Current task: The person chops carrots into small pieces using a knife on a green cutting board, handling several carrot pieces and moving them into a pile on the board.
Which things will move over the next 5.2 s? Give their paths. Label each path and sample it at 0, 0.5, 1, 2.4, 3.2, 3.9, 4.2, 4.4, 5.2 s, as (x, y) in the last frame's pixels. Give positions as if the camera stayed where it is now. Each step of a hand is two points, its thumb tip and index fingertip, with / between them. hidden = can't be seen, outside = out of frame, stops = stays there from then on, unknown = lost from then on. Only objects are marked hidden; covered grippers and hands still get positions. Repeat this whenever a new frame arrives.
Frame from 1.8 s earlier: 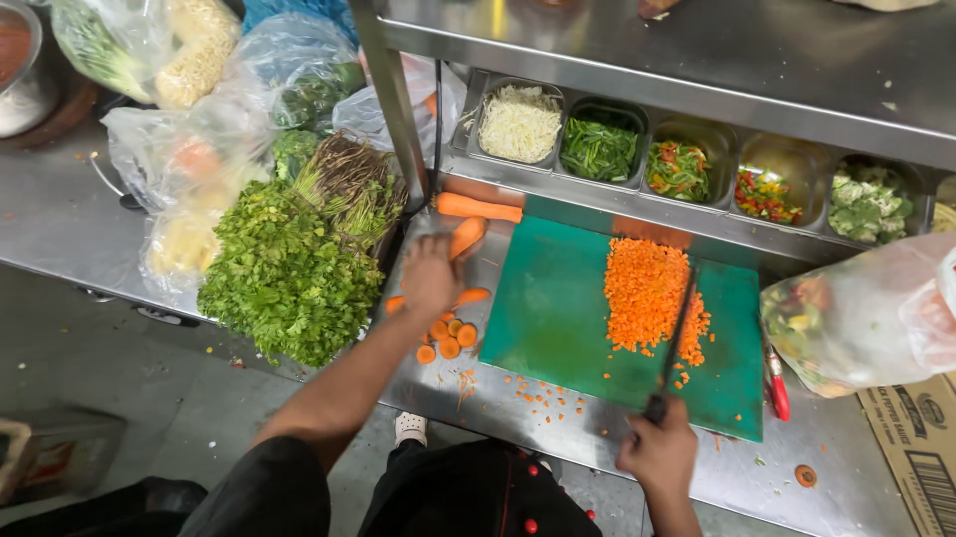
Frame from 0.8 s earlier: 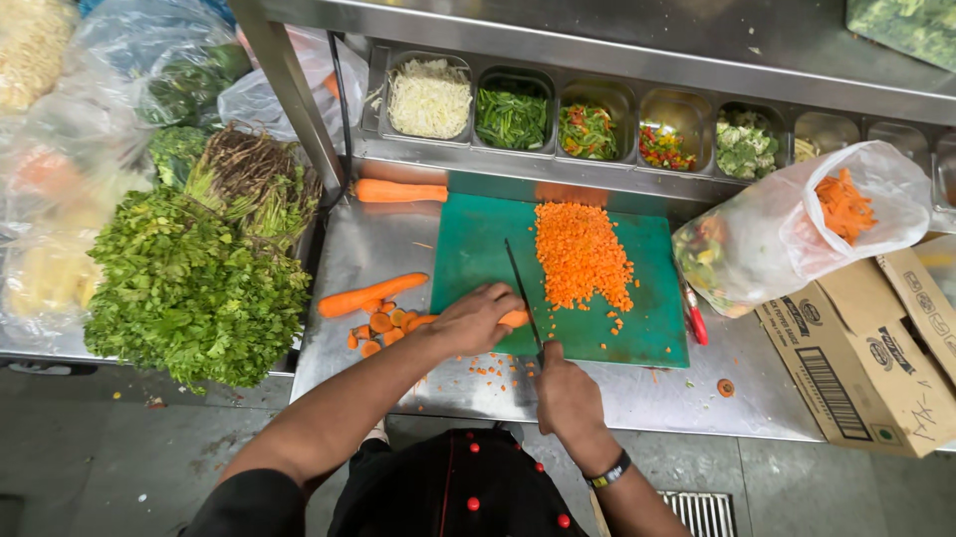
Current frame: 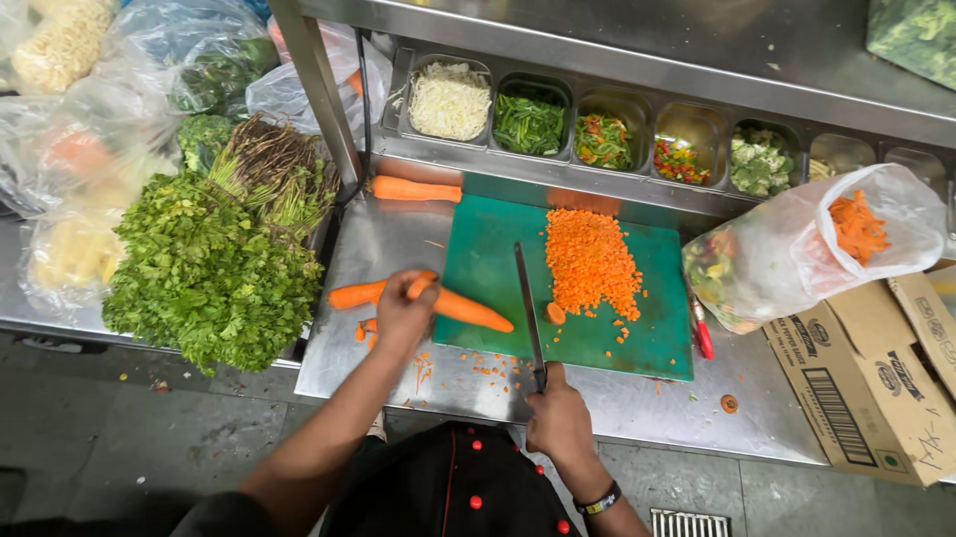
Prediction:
black-handled knife: (530, 318) (498, 333) (577, 332) (496, 310) (491, 310) (572, 347) (566, 343) (526, 341) (518, 307)
thick peeled carrot: (460, 307) (453, 337) (454, 319) (477, 318) (475, 321) (504, 278) (515, 294) (509, 319) (505, 320)
tapered carrot half: hidden hidden hidden hidden (516, 322) (522, 267) (527, 226) stops
left hand: (437, 287)/(425, 273) (423, 333)/(409, 332) (521, 329)/(527, 304) (482, 336)/(487, 307) (484, 339)/(485, 310) (528, 271)/(522, 248) (516, 304)/(518, 279) (512, 335)/(511, 312) (507, 327)/(508, 308)
right hand: (538, 419)/(529, 404) (512, 409)/(520, 389) (562, 430)/(554, 411) (510, 409)/(521, 374) (507, 399)/(516, 373) (565, 448)/(554, 436) (560, 442)/(557, 435) (545, 427)/(548, 399) (532, 425)/(524, 404)

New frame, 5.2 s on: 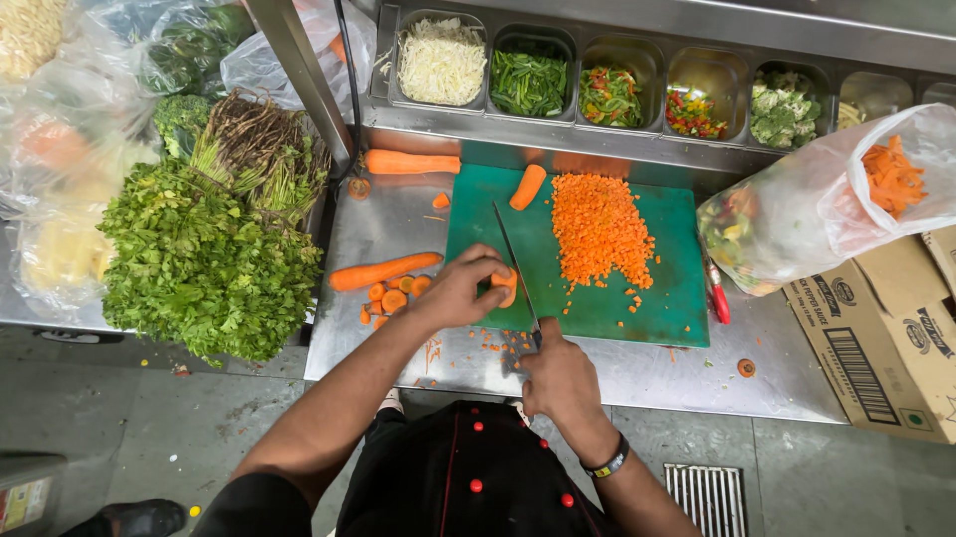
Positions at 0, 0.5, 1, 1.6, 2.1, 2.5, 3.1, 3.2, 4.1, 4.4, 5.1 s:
black-handled knife: (517, 272) (509, 280) (503, 264) (503, 266) (498, 262) (500, 280) (496, 273) (495, 264) (543, 277) (591, 301) (583, 331)
thick peeled carrot: (503, 286) (501, 286) (497, 286) (498, 288) (496, 291) (495, 294) (493, 301) (493, 295) (504, 286) (546, 284) (464, 198)
flat carrot slice: hidden hidden hidden (514, 262) (514, 262) (514, 262) (514, 262) (514, 262) (514, 262) (530, 249) (486, 207)
left hand: (505, 294)/(506, 274) (503, 295)/(504, 273) (501, 296)/(499, 275) (500, 295)/(496, 277) (497, 296)/(495, 282) (492, 292)/(493, 286) (492, 293)/(493, 287) (492, 293)/(492, 287) (519, 320)/(500, 260) (556, 309)/(549, 262) (473, 186)/(472, 158)
right hand: (536, 392)/(526, 371) (532, 375)/(538, 332) (526, 365)/(534, 329) (523, 361)/(535, 330) (523, 380)/(530, 331) (522, 387)/(529, 341) (519, 378)/(526, 341) (518, 374)/(525, 333) (539, 382)/(541, 355) (576, 405)/(572, 393) (586, 431)/(572, 413)

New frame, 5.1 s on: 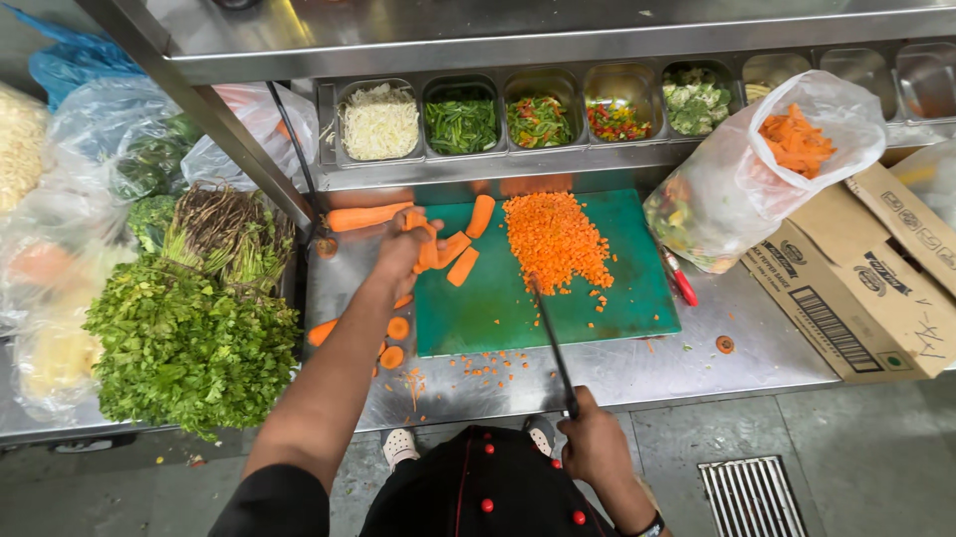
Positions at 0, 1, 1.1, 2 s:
black-handled knife: (554, 348) (494, 344) (491, 341) (487, 337)
thick peeled carrot: (423, 246) (457, 319) stops
left hand: (428, 234)/(424, 209) (433, 316)/(433, 287) (438, 314)/(435, 288) (475, 347)/(438, 289)
right hand: (574, 445)/(558, 430) (534, 439)/(524, 427) (524, 430)/(518, 419) (520, 433)/(512, 423)

